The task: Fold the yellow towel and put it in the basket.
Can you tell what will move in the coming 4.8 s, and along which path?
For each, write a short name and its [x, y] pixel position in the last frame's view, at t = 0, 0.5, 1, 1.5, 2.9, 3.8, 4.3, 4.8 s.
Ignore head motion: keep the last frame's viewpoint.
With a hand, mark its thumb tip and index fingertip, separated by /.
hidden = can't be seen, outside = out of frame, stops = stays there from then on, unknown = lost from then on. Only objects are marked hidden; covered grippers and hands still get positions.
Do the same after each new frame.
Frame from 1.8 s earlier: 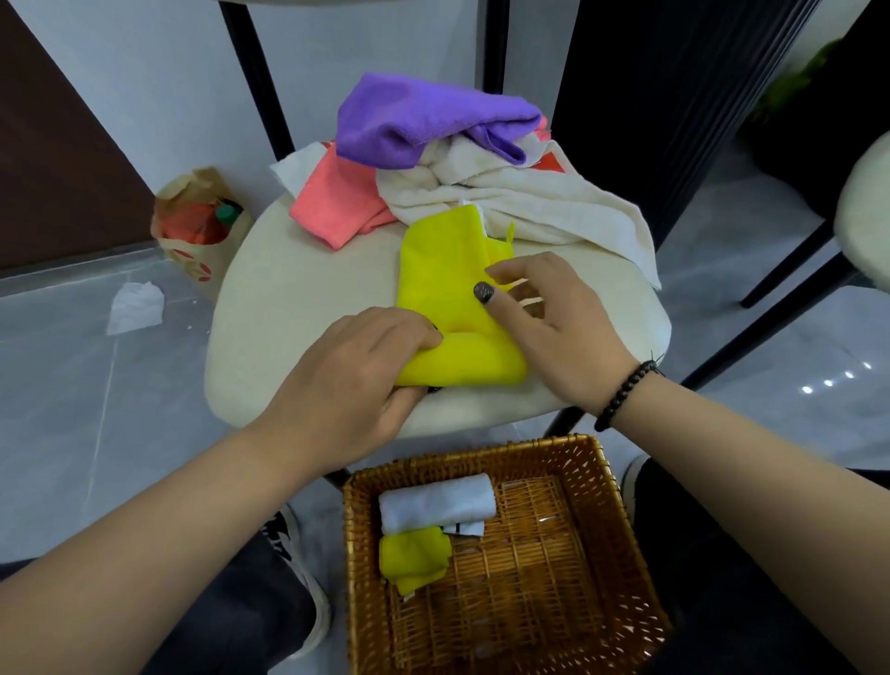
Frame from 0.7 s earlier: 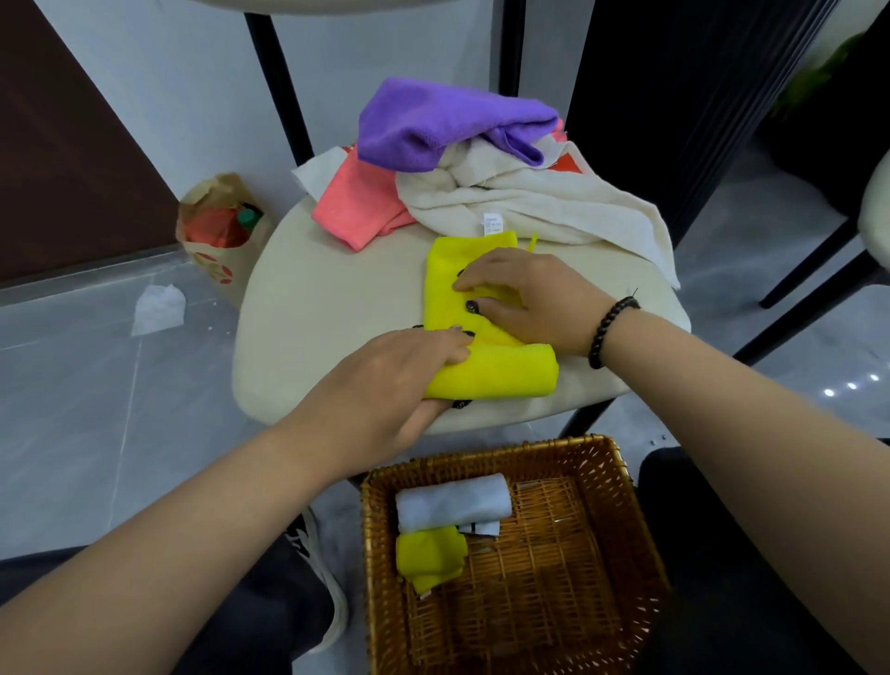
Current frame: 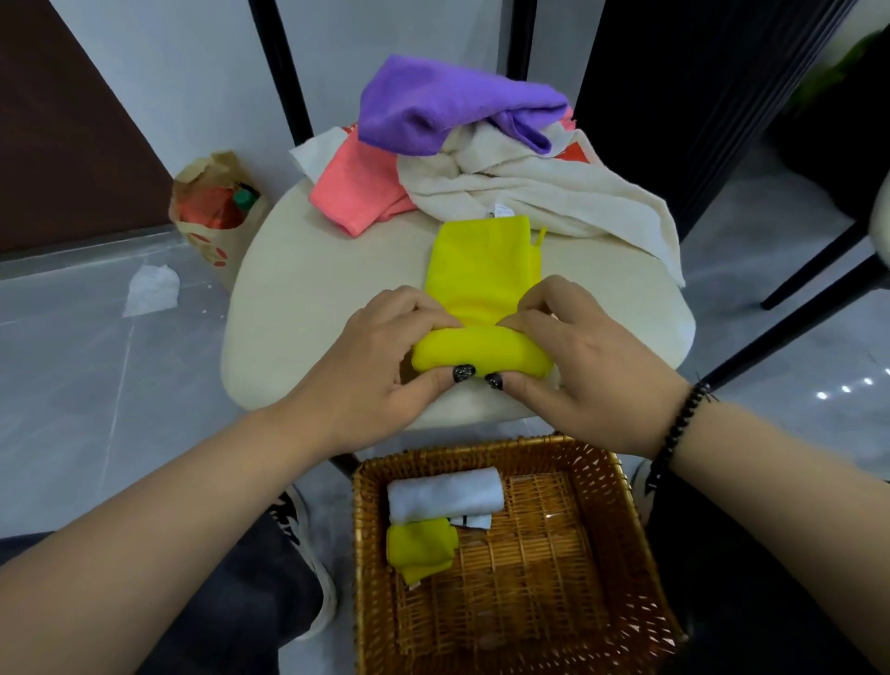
yellow towel: [481, 303] [491, 287] [477, 301] [462, 309] [441, 294] [469, 576] [467, 584] [436, 590]
left hand: [461, 367]/[462, 325] [464, 304]/[451, 289] [464, 314]/[452, 295] [455, 296]/[438, 298] [452, 257]/[468, 262] [470, 574]/[457, 555] [409, 551]/[409, 569] [406, 542]/[416, 555]
right hand: [498, 372]/[499, 326] [483, 300]/[493, 296] [489, 319]/[479, 287] [475, 295]/[464, 279] [471, 324]/[465, 272] [481, 542]/[477, 534] [483, 591]/[489, 580] [451, 606]/[453, 595]

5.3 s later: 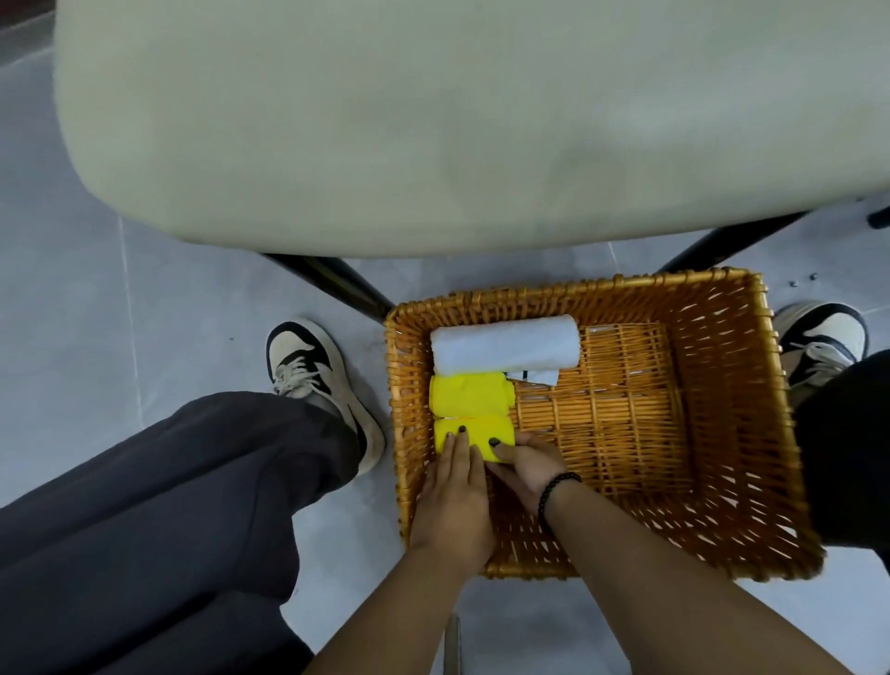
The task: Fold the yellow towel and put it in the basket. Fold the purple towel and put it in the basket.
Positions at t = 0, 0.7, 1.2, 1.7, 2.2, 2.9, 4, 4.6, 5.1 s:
yellow towel: [474, 437] [487, 447] [486, 572] stops
left hand: [478, 500]/[470, 434] [461, 481]/[448, 416] [493, 438]/[470, 404] outside/[701, 3] unknown
right hand: [489, 450]/[485, 440] [502, 460]/[503, 474] [588, 450]/[573, 459] outside/[857, 16] unknown

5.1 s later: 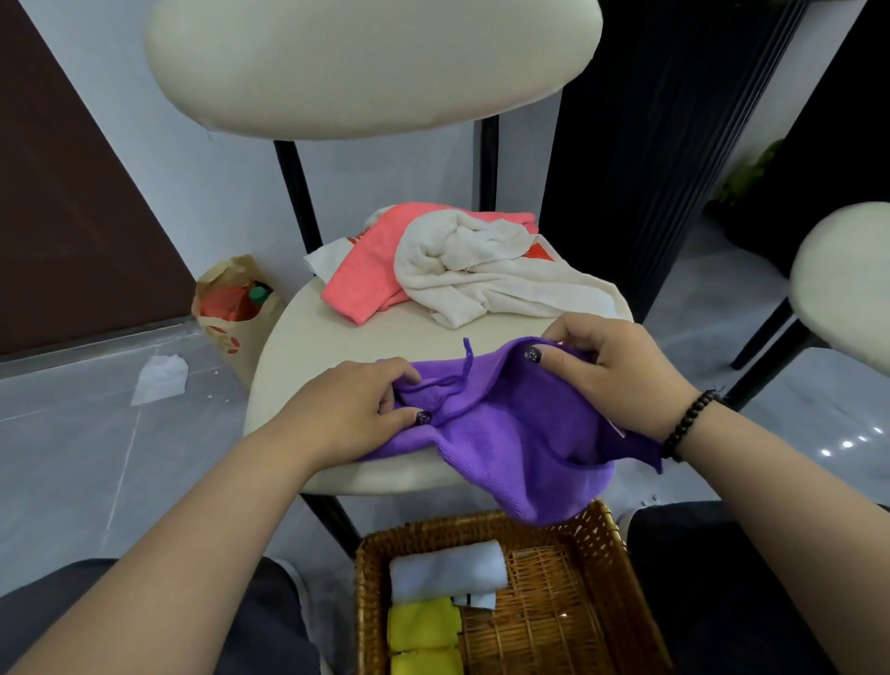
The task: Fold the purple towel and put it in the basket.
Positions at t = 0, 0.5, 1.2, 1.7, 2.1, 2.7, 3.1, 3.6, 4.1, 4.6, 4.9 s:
purple towel: [510, 422] [497, 434] [479, 424] [452, 397] [449, 379] [463, 401] [466, 416] [451, 424] [467, 421] [528, 379] [539, 382]
left hand: [422, 409]/[422, 381] [366, 332]/[342, 354] [319, 354]/[335, 348] [280, 297]/[299, 286] [323, 261]/[314, 286] [432, 287]/[440, 280] [445, 322]/[469, 290] [442, 324]/[474, 275] [444, 321]/[449, 302] [492, 375]/[480, 369] [479, 409]/[482, 411]
right hand: [530, 347]/[532, 355] [594, 372]/[596, 370] [639, 320]/[622, 327] [590, 260]/[588, 269] [562, 241]/[549, 247] [458, 294]/[464, 287] [470, 293]/[476, 296] [467, 267]/[467, 242] [491, 252]/[492, 245] [531, 228]/[538, 228] [597, 205]/[607, 204]

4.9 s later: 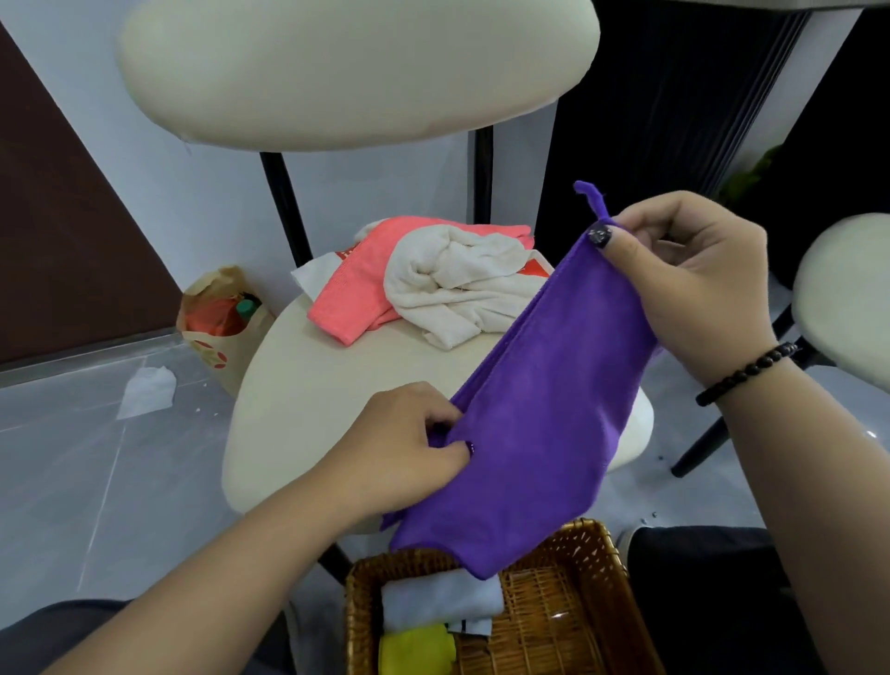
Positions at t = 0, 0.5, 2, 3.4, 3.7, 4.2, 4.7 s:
purple towel: [535, 411] [530, 410] [439, 400] [433, 418] [435, 418] [426, 405] [420, 405]
left hand: [472, 442]/[475, 444] [392, 423]/[377, 414] [409, 420]/[396, 363] [402, 530]/[407, 442] [348, 529]/[377, 464] [288, 473]/[315, 449] [267, 414]/[287, 415]
right hand: [598, 229]/[608, 230] [669, 261]/[679, 274] [426, 406]/[410, 378] [525, 506]/[496, 414] [549, 496]/[516, 431] [581, 447]/[563, 419] [565, 374]/[560, 374]

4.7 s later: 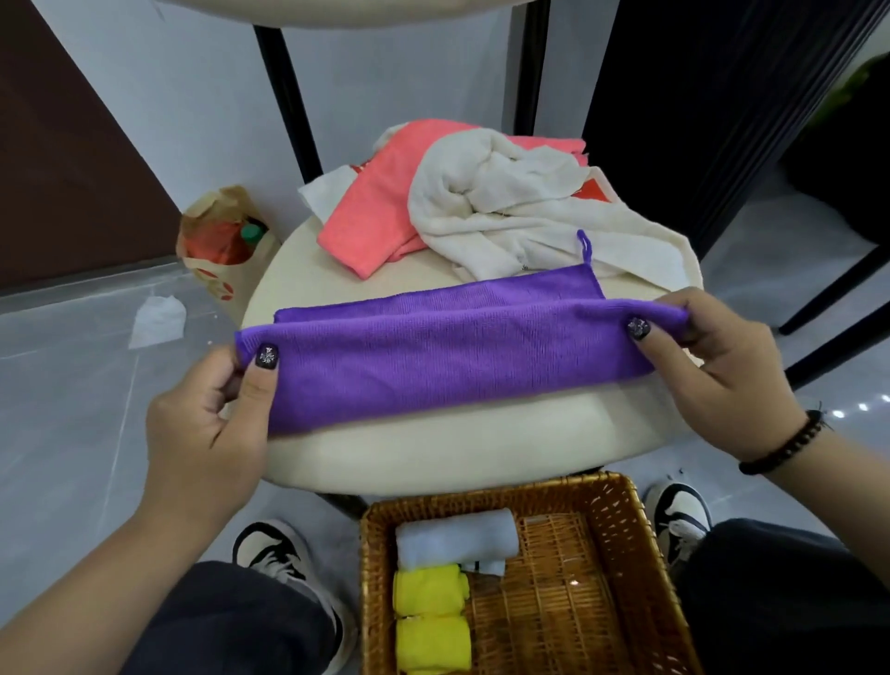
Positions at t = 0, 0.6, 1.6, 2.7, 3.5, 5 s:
purple towel: [456, 355] [439, 334] [442, 334] [455, 360] [465, 317] [464, 302]
left hand: [268, 359]/[294, 360] [287, 312]/[285, 328] [387, 330]/[377, 281] [374, 347]/[355, 344] [458, 353]/[454, 311] [448, 430]/[451, 413]
right hand: [643, 324]/[632, 323] [580, 269]/[599, 292] [466, 327]/[484, 269] [560, 307]/[589, 304] [456, 187]/[437, 124] [532, 411]/[523, 415]

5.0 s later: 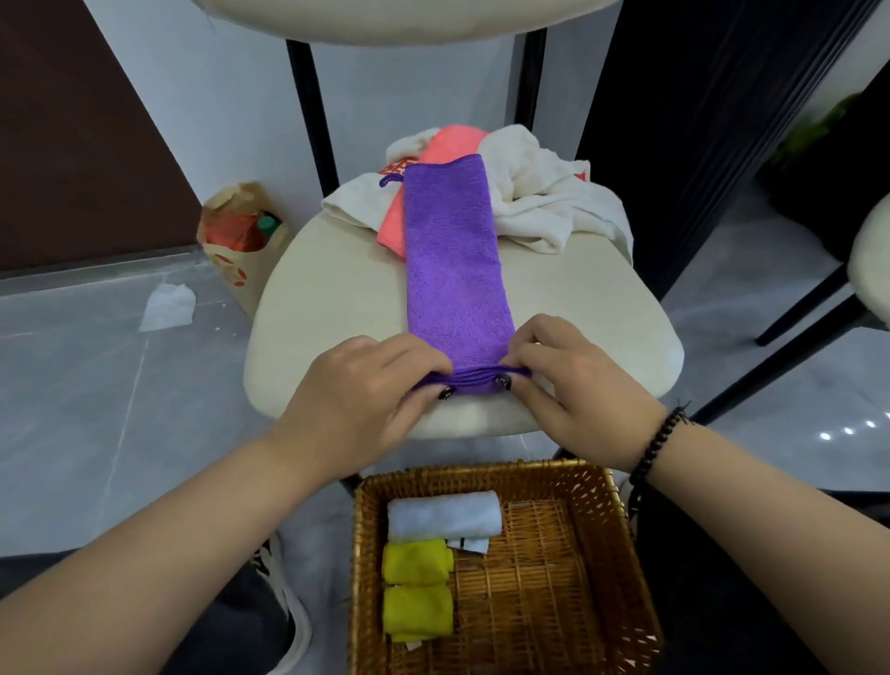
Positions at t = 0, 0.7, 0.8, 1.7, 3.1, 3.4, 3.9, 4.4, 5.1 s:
purple towel: [458, 276] [454, 277] [455, 277] [453, 277] [455, 283] [455, 283] [467, 313] [467, 308] [472, 318]
left hand: [439, 382]/[442, 369] [423, 372]/[439, 370] [425, 381]/[441, 364] [426, 340]/[415, 341] [436, 312]/[424, 325] [448, 341]/[445, 328] [449, 393]/[442, 354] [456, 362]/[448, 341] [458, 376]/[453, 339]
right hand: [510, 368]/[504, 377] [517, 367]/[501, 368] [512, 369]/[495, 365] [476, 336]/[480, 337] [481, 328]/[473, 326] [487, 364]/[481, 334] [498, 377]/[483, 352] [495, 366]/[487, 342] [500, 361]/[486, 336]

